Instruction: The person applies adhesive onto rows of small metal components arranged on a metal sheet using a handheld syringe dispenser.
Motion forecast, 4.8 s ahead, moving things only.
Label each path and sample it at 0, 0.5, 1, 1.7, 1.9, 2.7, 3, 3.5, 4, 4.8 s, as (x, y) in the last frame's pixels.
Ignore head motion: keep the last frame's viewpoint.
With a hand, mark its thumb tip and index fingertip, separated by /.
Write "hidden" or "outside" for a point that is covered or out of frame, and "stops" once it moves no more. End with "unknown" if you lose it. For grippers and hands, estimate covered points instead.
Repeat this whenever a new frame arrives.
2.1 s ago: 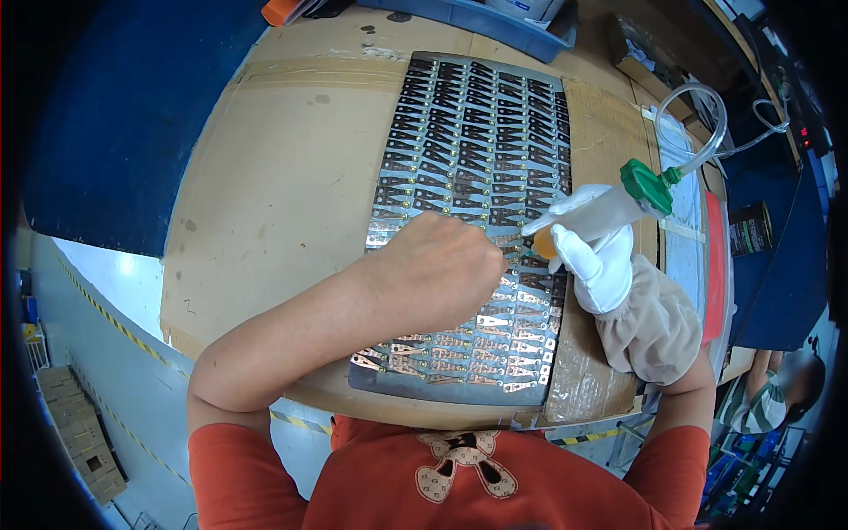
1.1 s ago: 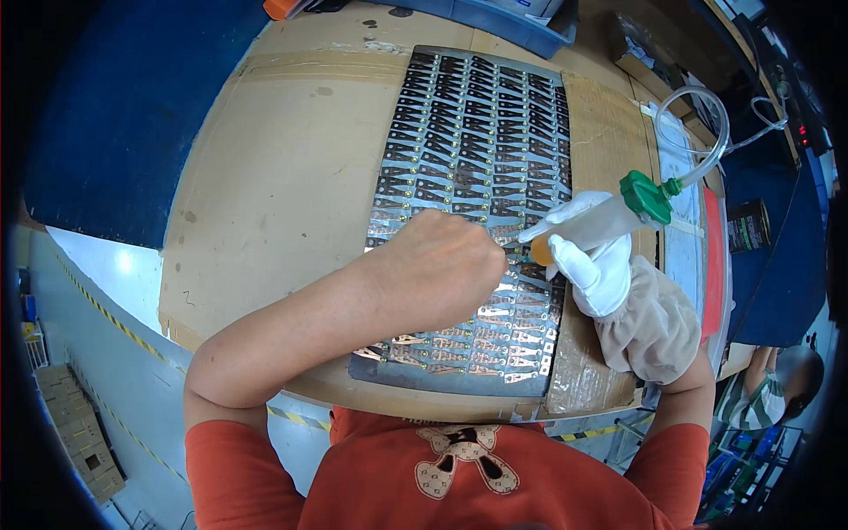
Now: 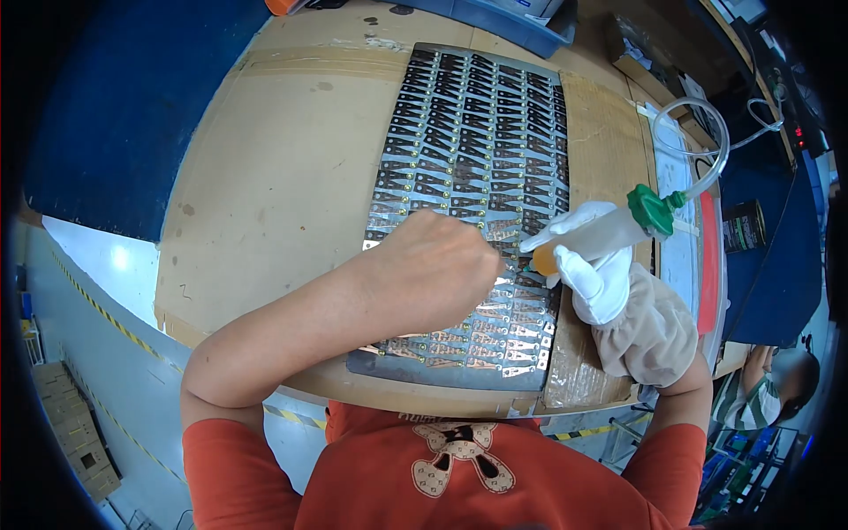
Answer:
syringe glue dispenser with green cap: (604, 235) (600, 235) (600, 233) (604, 245) (598, 244) (599, 242) (598, 240) (601, 261) stops
left hand: (463, 276)/(455, 279) (467, 279)/(460, 276) (476, 277)/(467, 273) (469, 293)/(474, 283) (464, 297)/(470, 288) (464, 297)/(468, 288) (463, 298)/(467, 287) (463, 310)/(468, 301) stops
right hand: (554, 252)/(556, 229) (546, 255)/(553, 229) (546, 252)/(552, 227) (553, 265)/(555, 237) (545, 265)/(553, 236) (546, 264)/(552, 236) (549, 261)/(555, 233) (549, 281)/(556, 249) (542, 282)/(550, 251) (554, 282)/(559, 249)

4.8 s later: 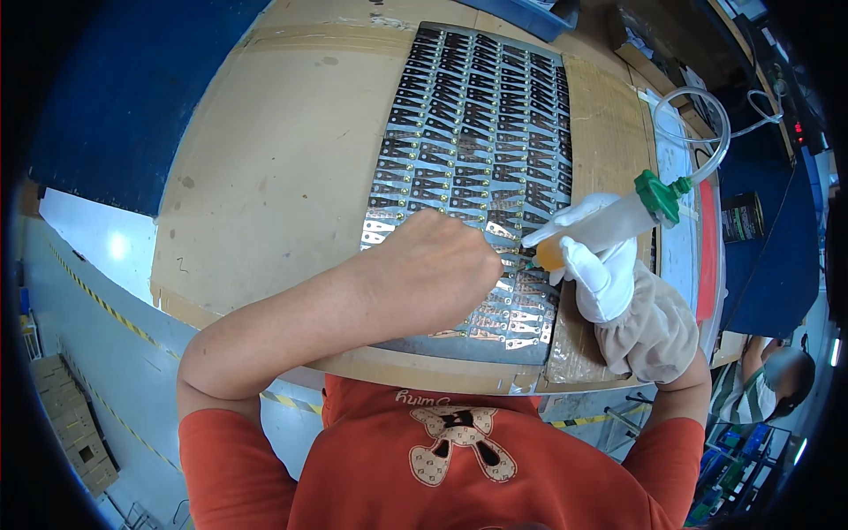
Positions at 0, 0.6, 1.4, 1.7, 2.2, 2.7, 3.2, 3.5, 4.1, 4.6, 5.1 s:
syringe glue dispenser with green cap: (608, 227) (601, 239) (600, 239) (603, 239) (602, 256) (603, 254) (602, 253) (611, 269) (600, 274) (601, 272) (608, 289)
left hand: (468, 275)/(469, 268) (472, 287)/(477, 276) (466, 290)/(468, 282) (464, 291)/(472, 278) (467, 297)/(467, 290) (468, 299)/(463, 293) (465, 298)/(463, 290) (463, 301)/(466, 292) (460, 314)/(459, 307) stops
right hand: (560, 248)/(565, 217) (548, 260)/(554, 233) (546, 260)/(552, 233) (556, 259)/(563, 230) (549, 274)/(554, 249) (550, 271)/(557, 241) (548, 274)/(557, 244) (557, 289)/(562, 257) (544, 294)/(550, 265) (547, 291)/(551, 264) (552, 310)/(556, 276)

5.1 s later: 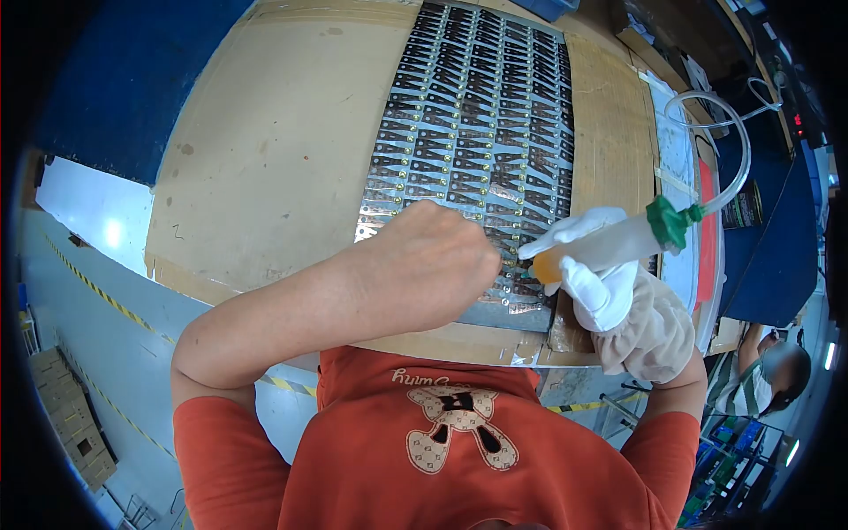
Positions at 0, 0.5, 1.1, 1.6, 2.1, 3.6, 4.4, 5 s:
syringe glue dispenser with green cap: (615, 245) (606, 244) (606, 244) (617, 252) (603, 258) (602, 274) stops
left hand: (461, 271)/(465, 263) (468, 283)/(469, 276) (470, 284)/(469, 275) (468, 283)/(472, 272) (467, 298)/(466, 290) (460, 315)/(464, 300) stops
right hand: (559, 266)/(562, 232) (546, 266)/(552, 238) (548, 266)/(551, 237) (560, 276)/(561, 245) (547, 275)/(553, 251) (547, 295)/(551, 270) stops

